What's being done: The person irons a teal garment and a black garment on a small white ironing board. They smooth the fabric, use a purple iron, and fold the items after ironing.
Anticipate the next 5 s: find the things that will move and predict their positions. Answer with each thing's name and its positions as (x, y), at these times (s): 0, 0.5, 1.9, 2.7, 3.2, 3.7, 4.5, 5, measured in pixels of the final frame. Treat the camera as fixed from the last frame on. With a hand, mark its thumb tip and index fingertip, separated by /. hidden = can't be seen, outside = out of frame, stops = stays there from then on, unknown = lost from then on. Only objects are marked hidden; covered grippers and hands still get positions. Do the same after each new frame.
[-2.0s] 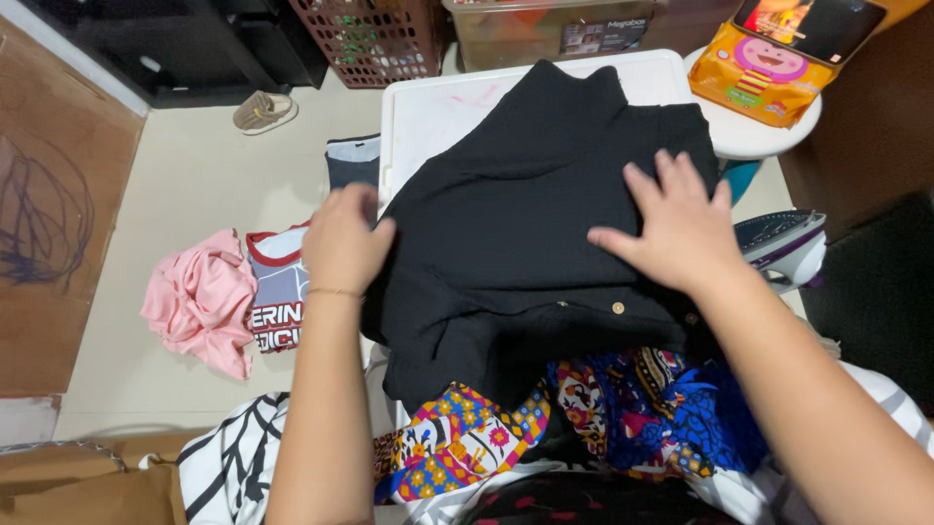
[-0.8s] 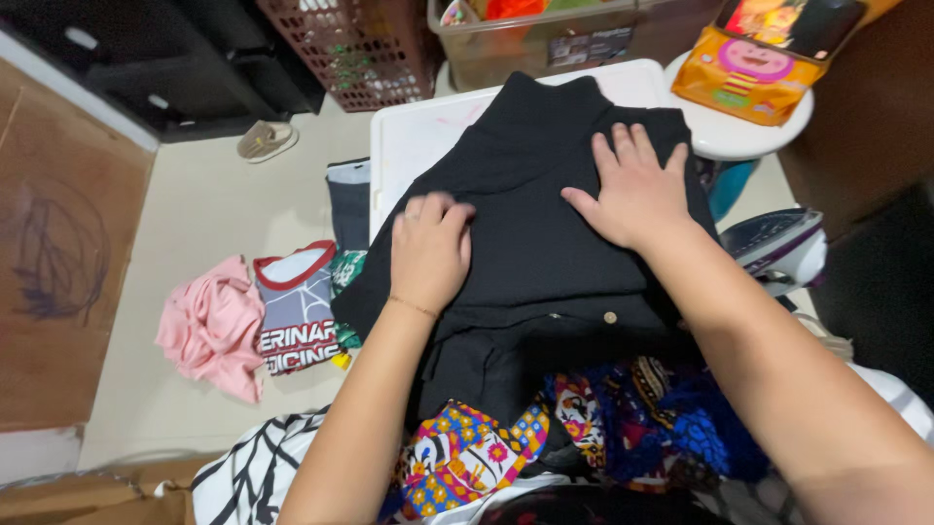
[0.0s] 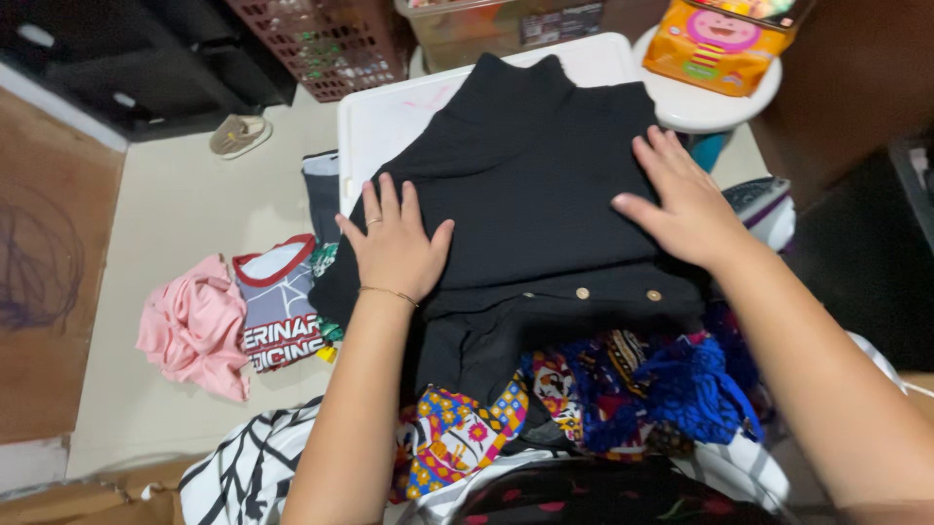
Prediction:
purple and white iron: (762, 211) (750, 207) (693, 137) (430, 195) (429, 194) (406, 203) (552, 193) (585, 204)
left hand: (450, 223)/(403, 180) (701, 202)/(683, 135) (431, 207)/(430, 188) (385, 276)/(330, 230) (351, 269)/(330, 234) (356, 271)/(334, 237) (346, 274)/(324, 220) (421, 211)/(411, 178)
right hand: (621, 206)/(641, 142) (779, 226)/(804, 188) (666, 167)/(684, 96) (397, 198)/(417, 144) (394, 192)/(417, 139) (383, 211)/(391, 149) (529, 207)/(533, 146) (547, 203)/(564, 142)

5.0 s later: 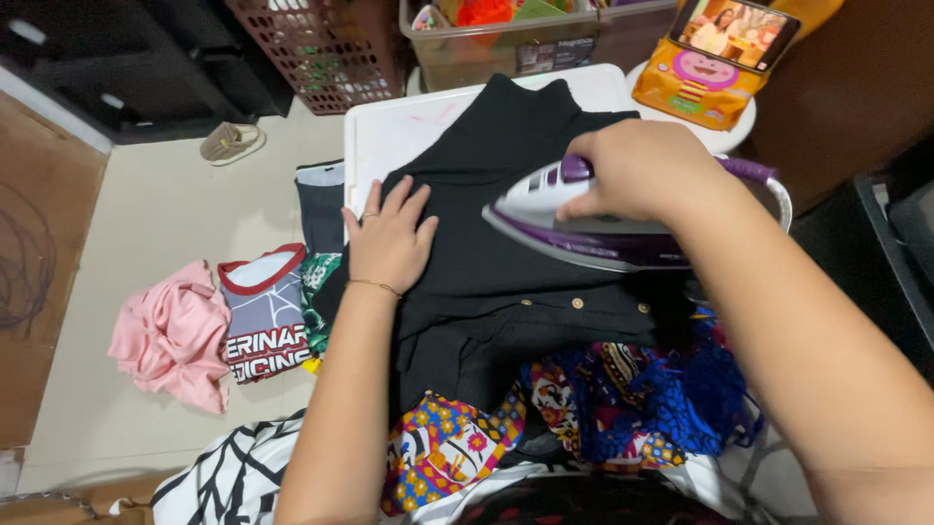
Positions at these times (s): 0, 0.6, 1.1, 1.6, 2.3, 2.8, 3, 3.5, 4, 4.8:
purple and white iron: (606, 219) (596, 205) (594, 198) (659, 229) (661, 183) (664, 171) (674, 168) (592, 196) (570, 209) (666, 249)
right hand: (564, 218)/(580, 161) (553, 202)/(572, 146) (550, 199)/(568, 140) (621, 238)/(625, 183) (623, 142)/(669, 119) (626, 137)/(670, 106) (645, 128)/(691, 94) (550, 192)/(558, 137) (528, 210)/(529, 154) (638, 254)/(628, 194)

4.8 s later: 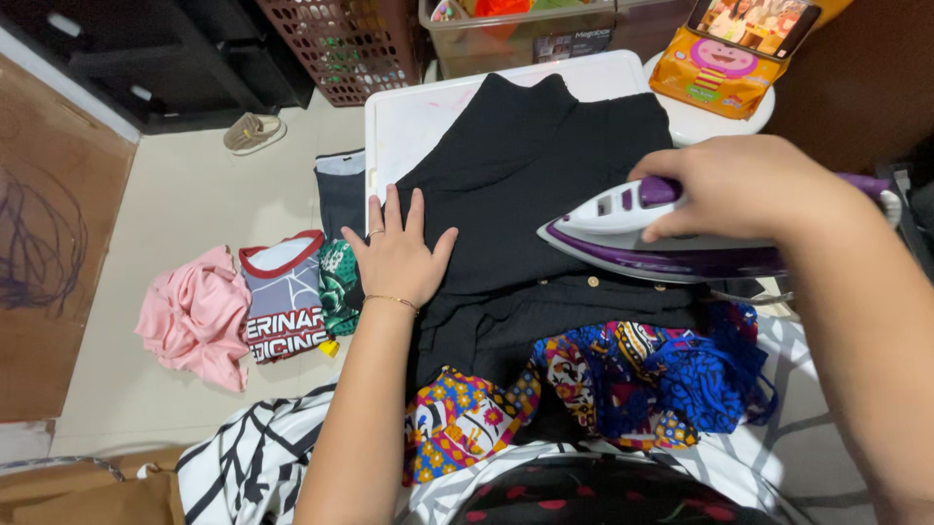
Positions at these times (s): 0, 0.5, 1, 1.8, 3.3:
purple and white iron: (679, 236) (700, 113) (658, 103) (665, 112) (530, 138)
left hand: (452, 233)/(414, 190) (438, 201)/(408, 173) (464, 148)/(442, 137) (434, 204)/(409, 151) (416, 227)/(400, 223)
right hand: (650, 241)/(641, 183) (741, 125)/(763, 75) (664, 149)/(685, 95) (667, 153)/(680, 118) (493, 129)/(524, 86)

